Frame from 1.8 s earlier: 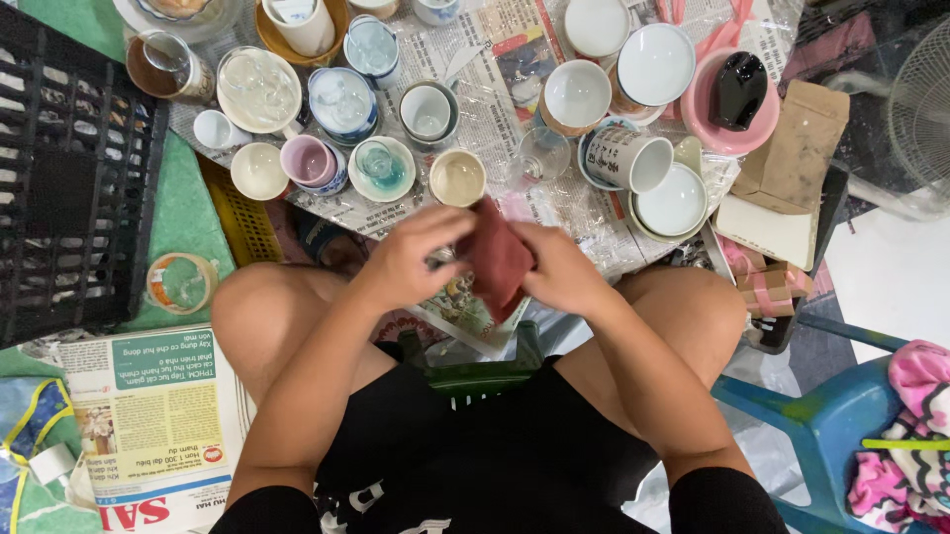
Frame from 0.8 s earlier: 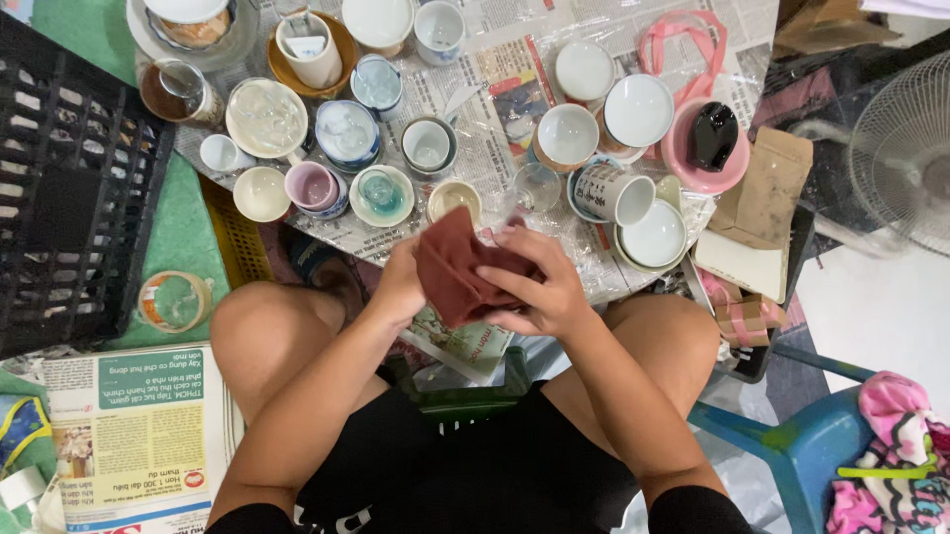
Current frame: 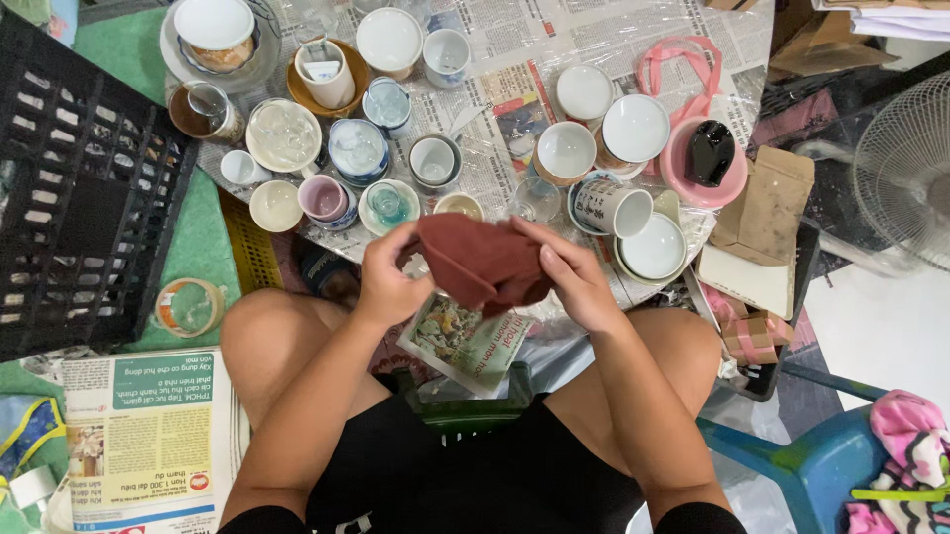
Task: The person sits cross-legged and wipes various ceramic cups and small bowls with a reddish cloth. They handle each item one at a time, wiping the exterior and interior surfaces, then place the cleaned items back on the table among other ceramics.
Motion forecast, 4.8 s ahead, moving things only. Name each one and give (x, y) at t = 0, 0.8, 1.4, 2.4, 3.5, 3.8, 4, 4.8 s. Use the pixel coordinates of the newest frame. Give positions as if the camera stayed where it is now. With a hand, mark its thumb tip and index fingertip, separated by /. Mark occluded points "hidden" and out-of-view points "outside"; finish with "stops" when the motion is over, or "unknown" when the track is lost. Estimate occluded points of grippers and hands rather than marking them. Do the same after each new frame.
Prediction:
reddish-brown cloth: (481, 263) (512, 269) (527, 285) (514, 300) (632, 213) (622, 251) (516, 308) (547, 385)
small clear glass: (414, 260) (467, 266) (443, 221) (430, 151) stops
tall clear glass: (537, 199) (537, 199) (537, 199) (537, 199) (528, 241) (537, 257) (544, 269) (586, 342)
left hand: (441, 265)/(441, 226) (481, 281)/(476, 245) (448, 221)/(446, 175) (453, 173)/(453, 132) (537, 258)/(516, 206) (537, 258)/(507, 218) (529, 305)/(513, 257) (592, 386)/(615, 298)
right hand: (541, 251)/(516, 225) (538, 246)/(532, 239) (552, 262)/(542, 273) (539, 297)/(542, 298) (675, 212)/(686, 171) (620, 315)/(595, 258) (516, 375)/(520, 355) (567, 406)/(546, 288)

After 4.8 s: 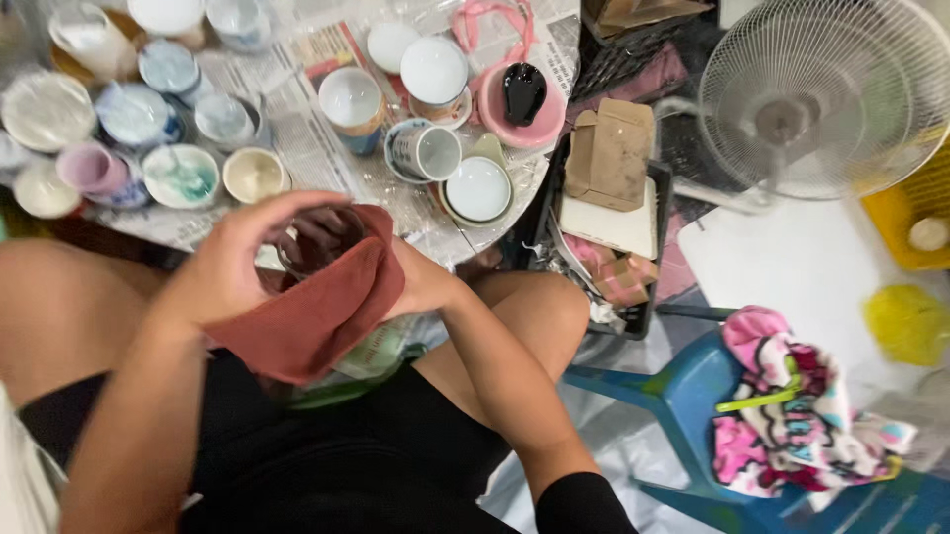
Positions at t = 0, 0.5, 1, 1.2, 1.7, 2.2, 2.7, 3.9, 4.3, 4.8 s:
reddish-brown cloth: (327, 309) (312, 244) (276, 241) (301, 242) (324, 263) (238, 222) (286, 277) (278, 295) (277, 266) (250, 263)
tall clear glass: (316, 242) (256, 204) (261, 240) (242, 230) (236, 254) (192, 222) (215, 253) (213, 274) (218, 251) (234, 242)
left hand: (341, 290)/(350, 197) (255, 203)/(251, 167) (256, 263)/(246, 224) (235, 248)/(225, 221) (271, 273)/(249, 222) (177, 214)/(207, 219) (248, 265)/(223, 236) (247, 302)/(240, 255) (253, 257)/(232, 232) (182, 226)/(214, 217)
right hand: (347, 327)/(318, 212) (293, 243)/(298, 183) (261, 249)/(252, 197) (273, 251)/(282, 212) (312, 295)/(298, 242) (251, 246)/(213, 202) (272, 307)/(279, 266) (277, 333)/(255, 301) (251, 300)/(240, 227) (255, 253)/(233, 198)

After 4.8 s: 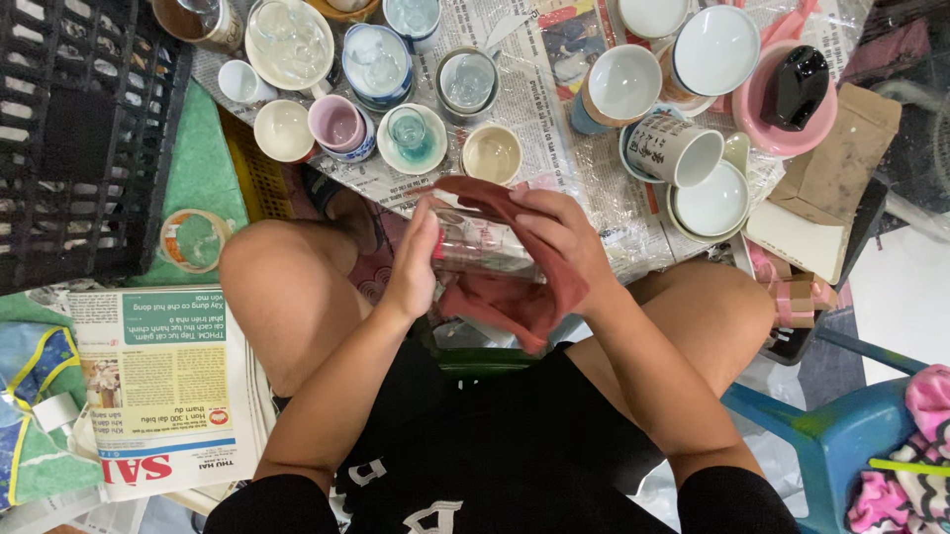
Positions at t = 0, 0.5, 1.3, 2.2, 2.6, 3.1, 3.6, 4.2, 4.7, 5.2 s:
reddish-brown cloth: (517, 282) (535, 252) (544, 208) (536, 224) (530, 248) (530, 257) (529, 264) (555, 206) (547, 238) (497, 226)
tall clear glass: (482, 243) (468, 234) (491, 255) (500, 276) (498, 285) (486, 286) (476, 271) (490, 258) (518, 320) (461, 299)
left hand: (428, 214)/(452, 205) (464, 243)/(451, 218) (497, 277)/(457, 222) (497, 307)/(466, 236) (492, 314)/(477, 248) (494, 312)/(481, 251) (500, 294)/(480, 240) (469, 261)/(456, 217) (489, 311)/(507, 240) (405, 290)/(440, 226)
right hand: (511, 265)/(520, 214) (527, 257)/(517, 208) (560, 209)/(539, 200) (547, 219)/(523, 218) (531, 258)/(509, 255) (526, 287)/(499, 251) (513, 302)/(496, 239) (562, 221)/(556, 185) (550, 265)/(534, 235) (579, 223)/(570, 206)

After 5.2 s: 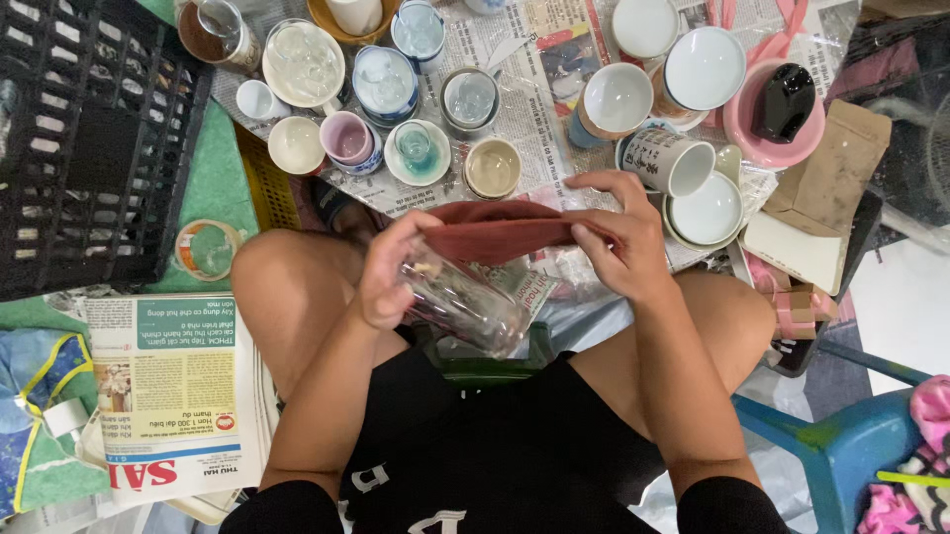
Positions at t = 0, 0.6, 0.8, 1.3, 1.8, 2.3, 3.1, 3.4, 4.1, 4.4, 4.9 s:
reddish-brown cloth: (497, 233) (561, 232) (555, 240) (481, 276) (497, 263) (510, 329) (507, 263) (514, 247) (529, 260) (539, 266) (540, 253)
tall clear glass: (463, 303) (495, 298) (508, 291) (480, 274) (447, 254) (482, 328) (479, 268) (483, 250) (479, 253) (476, 257) (486, 260)
left hand: (409, 292)/(443, 234) (471, 282)/(483, 249) (492, 276)/(491, 252) (488, 281)/(485, 221) (459, 270)/(457, 225) (500, 353)/(503, 293) (504, 282)/(494, 228) (501, 248)/(486, 222) (438, 226)/(471, 225) (462, 252)/(459, 210) (490, 291)/(464, 228)
right hand: (575, 230)/(566, 213) (609, 210)/(608, 214) (618, 252)/(590, 260) (497, 319)/(502, 227) (509, 325)/(504, 242) (514, 371)/(504, 339) (485, 323)/(488, 274) (485, 282)/(499, 241) (508, 296)/(521, 229) (497, 293)/(498, 213) (532, 250)/(530, 224)

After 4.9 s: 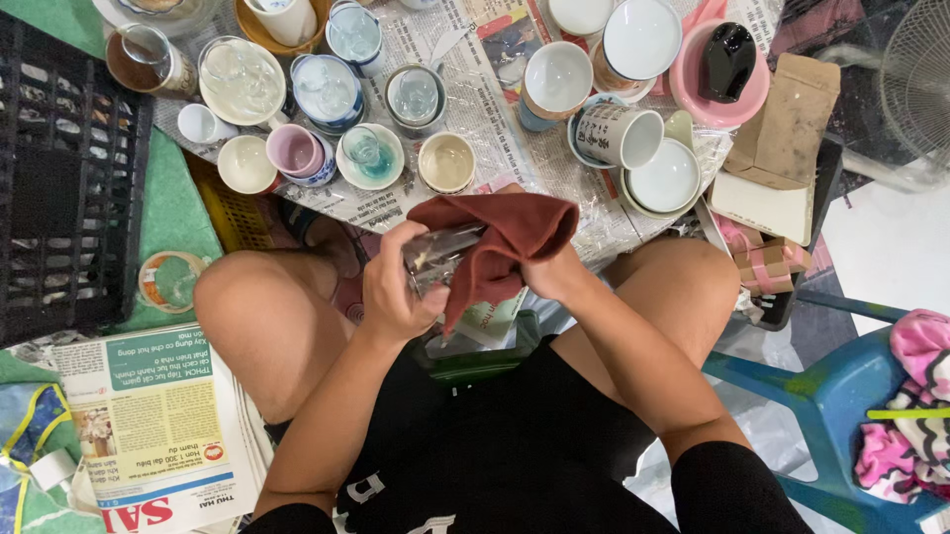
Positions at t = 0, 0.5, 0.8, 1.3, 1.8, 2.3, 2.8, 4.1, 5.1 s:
reddish-brown cloth: (502, 242) (505, 237) (507, 234) (487, 295) (490, 298) (488, 278) (479, 248) (521, 324) (505, 225)
tall clear glass: (442, 257) (444, 248) (438, 249) (430, 290) (445, 282) (445, 269) (429, 250) (471, 343) (448, 241)
left hand: (449, 288)/(418, 227) (418, 279)/(406, 220) (402, 270)/(403, 219) (414, 301)/(429, 252) (459, 299)/(460, 256) (464, 277)/(453, 241) (448, 247)/(429, 224) (450, 378)/(443, 306) (394, 244)/(394, 209)
right hand: (493, 240)/(488, 214) (516, 226)/(497, 220) (520, 225)/(499, 220) (481, 308)/(458, 296) (478, 333)/(457, 308) (465, 326)/(450, 275) (459, 296)/(444, 236) (517, 373)/(481, 346) (449, 272)/(440, 221)

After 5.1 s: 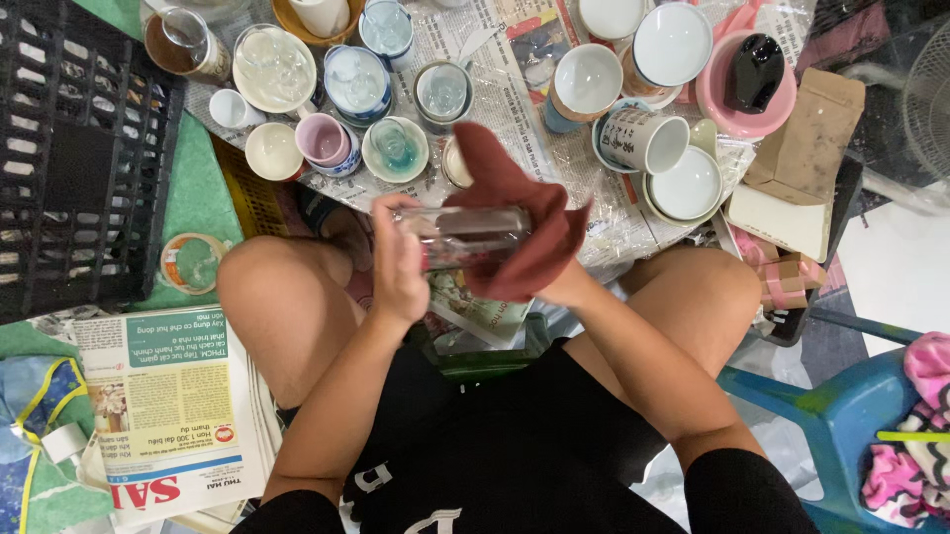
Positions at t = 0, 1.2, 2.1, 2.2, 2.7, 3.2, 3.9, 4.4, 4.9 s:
reddish-brown cloth: (522, 223) (588, 232) (551, 251) (548, 254) (528, 254) (540, 252) (509, 201) (455, 208) (476, 217)
tall clear glass: (463, 237) outside outside outside (445, 11) stops
orange patterned bowl with white interior: (586, 82) (586, 82) (586, 82) (586, 82) (586, 82) (581, 70) (380, 184) (428, 219) (437, 228)
left hand: (412, 235)/(412, 202) outside (474, 18)/outside (474, 26)/outside (608, 117)/(615, 13) (595, 108)/(597, 7) (322, 175)/(392, 141) (398, 195)/(439, 173) (427, 223)/(437, 185)
right hand: (465, 266)/(457, 216) (541, 255)/(560, 246) (526, 275)/(531, 254) (525, 279)/(527, 261) (520, 276)/(513, 256) (534, 275)/(521, 252) (520, 247)/(481, 209) (450, 259)/(433, 217) (453, 272)/(441, 219)

